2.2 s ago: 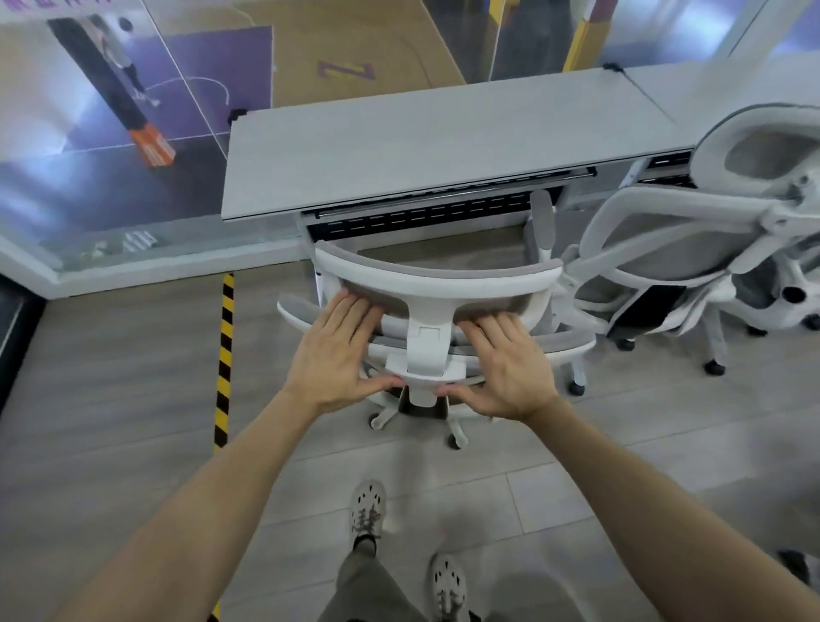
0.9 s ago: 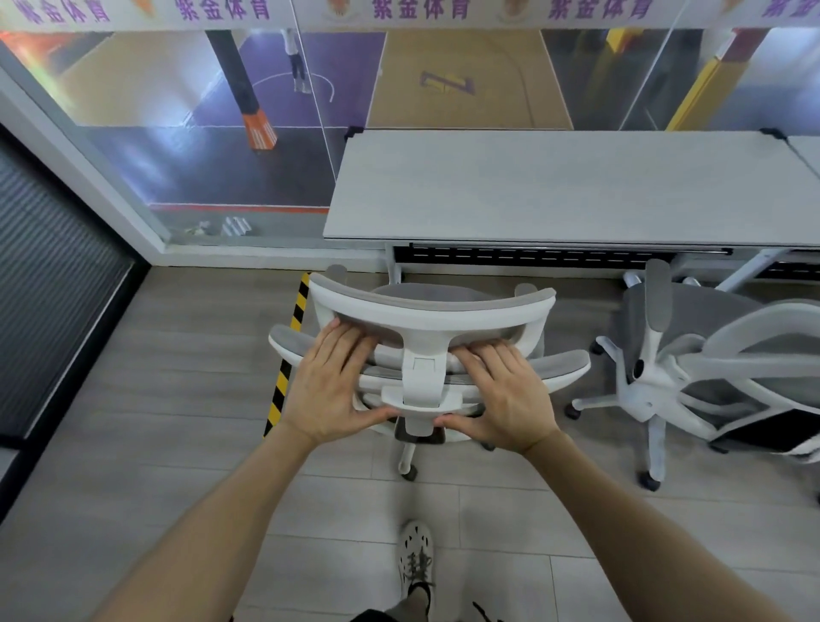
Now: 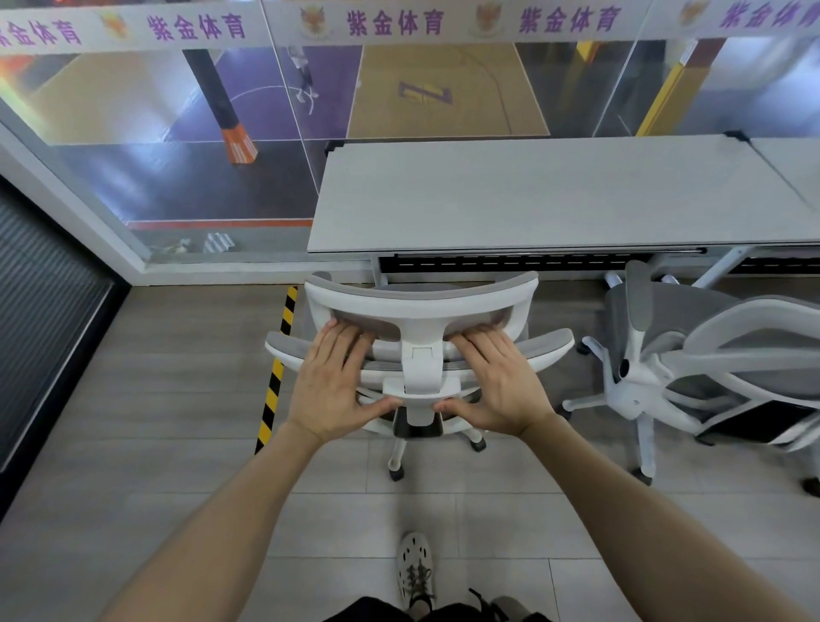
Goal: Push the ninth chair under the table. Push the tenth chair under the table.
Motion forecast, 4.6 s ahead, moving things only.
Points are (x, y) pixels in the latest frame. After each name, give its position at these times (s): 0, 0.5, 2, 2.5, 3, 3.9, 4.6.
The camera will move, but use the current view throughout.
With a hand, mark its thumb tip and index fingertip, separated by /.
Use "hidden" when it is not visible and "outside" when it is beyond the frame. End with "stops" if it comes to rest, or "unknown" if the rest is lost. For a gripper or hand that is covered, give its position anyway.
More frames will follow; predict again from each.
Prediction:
white and grey mesh office chair: (420, 369) (425, 367) (443, 340) (432, 338) stops
white and grey mesh office chair: (724, 365) (724, 365) (724, 365) (724, 365) (724, 365) outside (800, 385)
left hand: (401, 390)/(368, 329) (405, 389)/(371, 330) (431, 343)/(397, 295) (429, 371)/(411, 351) (703, 396)/(684, 377) outside outside
right hand: (433, 398)/(453, 331) (437, 400)/(457, 336) (461, 352)/(479, 295) (591, 409)/(582, 389) outside outside outside

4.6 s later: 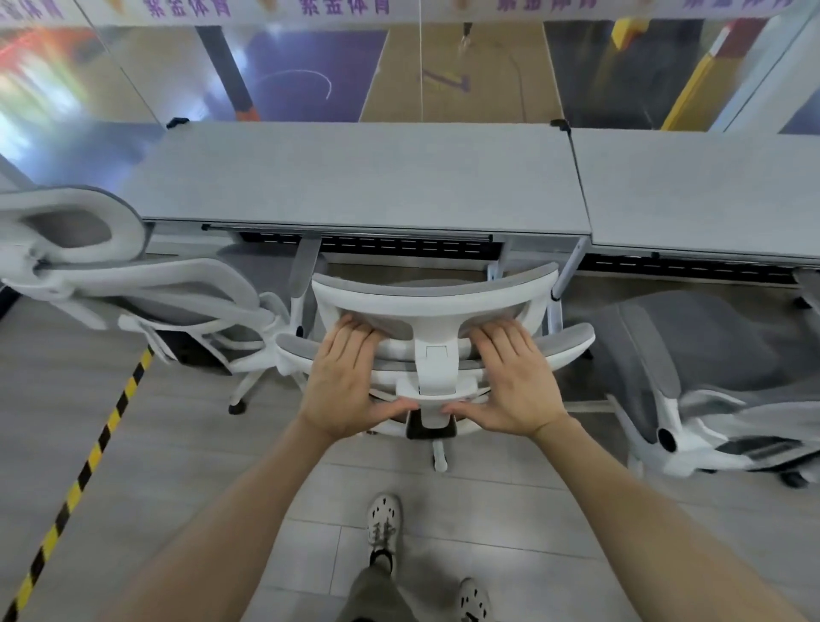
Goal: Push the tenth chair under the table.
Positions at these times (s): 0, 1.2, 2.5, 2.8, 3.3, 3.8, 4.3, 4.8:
white and grey mesh office chair: (436, 365) (426, 318) (428, 349) (420, 366) stops
left hand: (418, 391)/(377, 331) (389, 304)/(359, 255) (386, 365)/(356, 306) (349, 352)/(332, 337) (294, 246)/(287, 258) (337, 306)/(328, 306) (345, 345)/(330, 318) (347, 325)/(342, 319)
right hand: (442, 400)/(475, 333) (408, 308)/(445, 262) (407, 372)/(450, 315) (430, 361)/(454, 357) (414, 239)/(429, 235) (479, 287)/(491, 275) (504, 357)/(523, 342) (487, 313)/(500, 309)

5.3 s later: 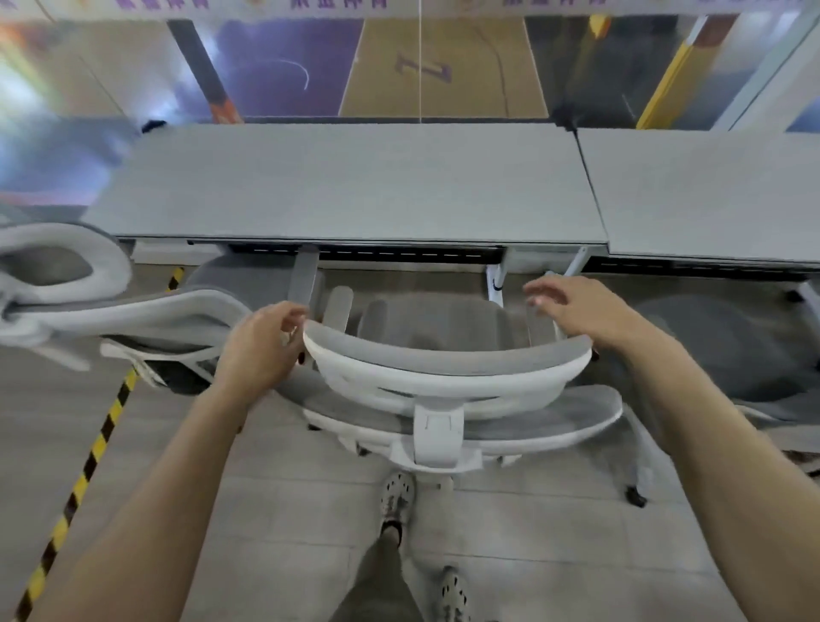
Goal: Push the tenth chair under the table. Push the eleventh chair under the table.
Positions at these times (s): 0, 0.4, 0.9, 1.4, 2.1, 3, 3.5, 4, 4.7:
white and grey mesh office chair: (442, 391) (442, 391) (440, 380) (435, 338) (446, 326) (504, 336) stops
white and grey mesh office chair: (743, 372) (743, 372) (743, 372) (743, 372) (743, 372) (743, 372) (743, 372) (775, 389) (749, 398)
left hand: (306, 327)/(305, 311) (371, 430)/(344, 390) (403, 429)/(370, 348) (410, 357)/(375, 294) (425, 334)/(389, 279) (517, 374)/(511, 363) outside/(805, 433) outside outside
right hand: (539, 295)/(524, 291) (511, 426)/(531, 402) (431, 432)/(483, 359) (435, 359)/(477, 304) (449, 337)/(487, 284) (597, 400)/(601, 383) outside outside outside

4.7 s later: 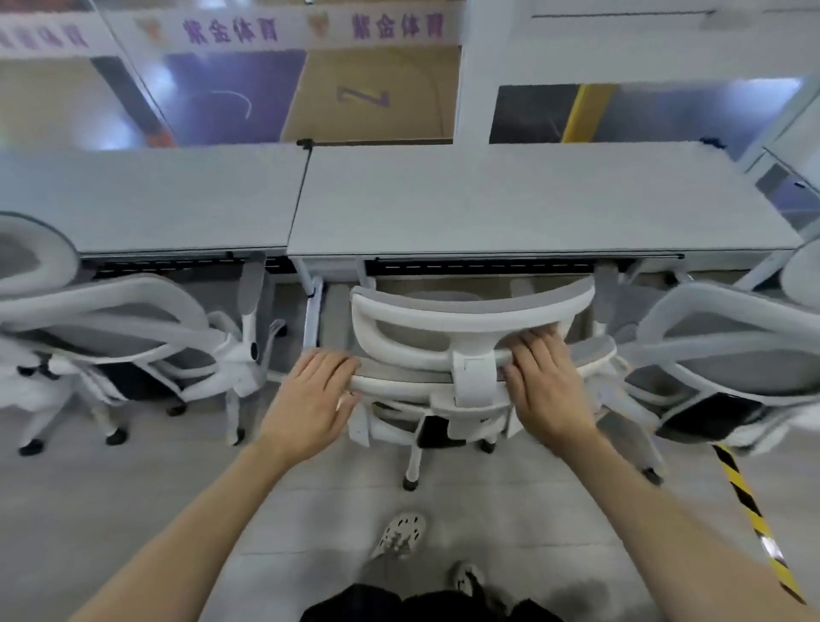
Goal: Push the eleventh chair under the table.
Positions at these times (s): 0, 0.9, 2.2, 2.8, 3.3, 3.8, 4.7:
white and grey mesh office chair: (461, 378) (453, 356) (443, 349) (441, 349) (438, 346) (437, 343) (410, 344)
left hand: (360, 395)/(354, 362) (443, 363)/(411, 313) (440, 350)/(407, 305) (436, 349)/(404, 303) (435, 354)/(401, 306) (430, 350)/(397, 300) (662, 393)/(638, 378)
right hand: (511, 363)/(513, 346) (476, 366)/(508, 310) (472, 349)/(499, 296) (468, 350)/(494, 296) (466, 352)/(491, 296) (461, 349)/(486, 292) (783, 446)/(782, 446)

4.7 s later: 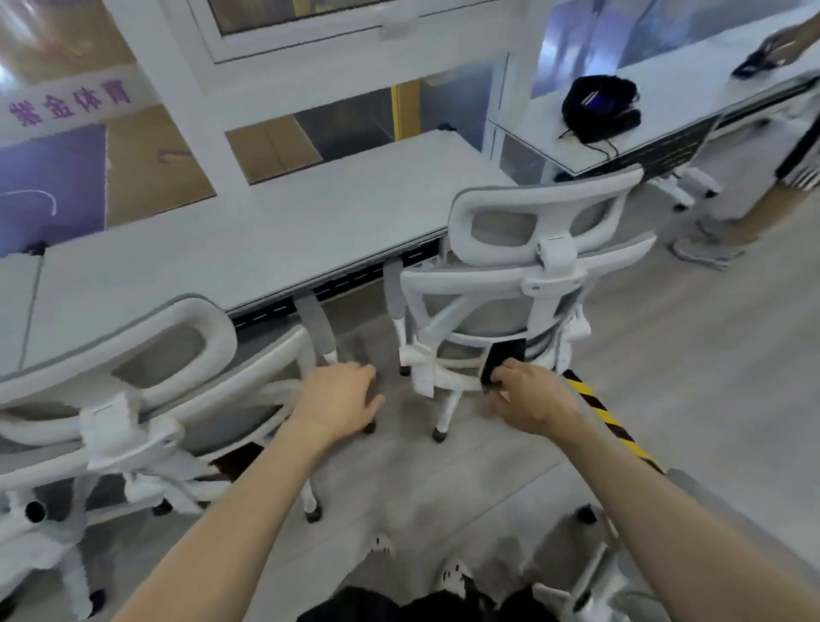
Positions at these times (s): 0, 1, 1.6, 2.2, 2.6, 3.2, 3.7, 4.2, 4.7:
white and grey mesh office chair: (519, 301) (504, 322) (486, 323) (456, 318) (459, 316) (459, 329) (451, 337) (447, 326) (455, 320)
left hand: (384, 391)/(366, 384) (522, 298)/(490, 250) (555, 289)/(503, 262) (512, 275)/(462, 250) (506, 273)/(455, 249) (504, 286)/(455, 262) (494, 297)/(443, 271) (480, 277)/(430, 254) (487, 272)/(440, 249)
right hand: (492, 391)/(498, 388) (550, 294)/(565, 242) (566, 291)/(566, 240) (527, 273)/(523, 226) (520, 271)/(518, 223) (519, 288)/(517, 237) (512, 298)/(509, 244) (495, 282)/(495, 232) (504, 277)/(503, 228)

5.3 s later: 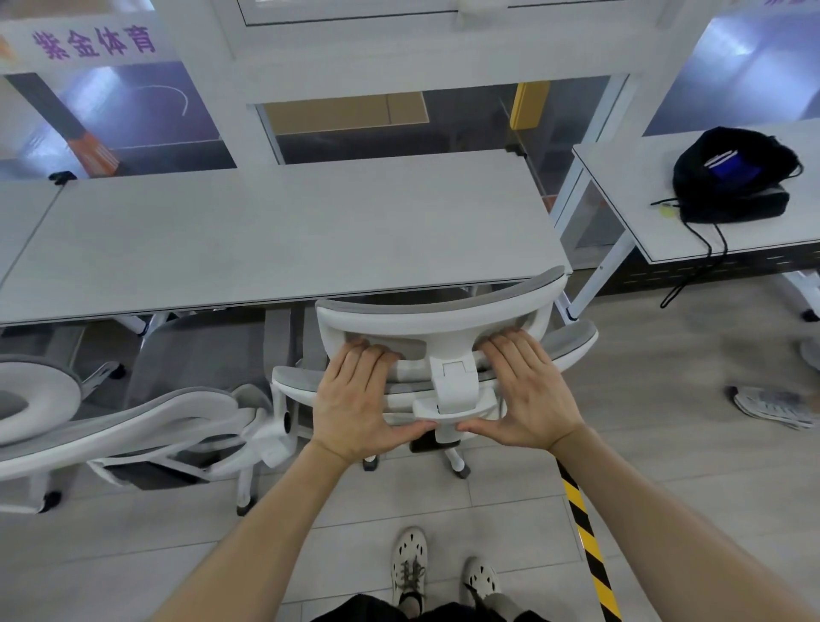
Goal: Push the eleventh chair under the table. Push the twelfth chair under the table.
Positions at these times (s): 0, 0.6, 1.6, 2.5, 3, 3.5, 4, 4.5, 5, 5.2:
white and grey mesh office chair: (446, 378) (441, 387) outside stops
left hand: (432, 406)/(387, 355) (427, 413)/(383, 356) outside unknown
right hand: (457, 416)/(487, 343) (450, 419)/(481, 347) (563, 514)/(539, 470) outside unknown

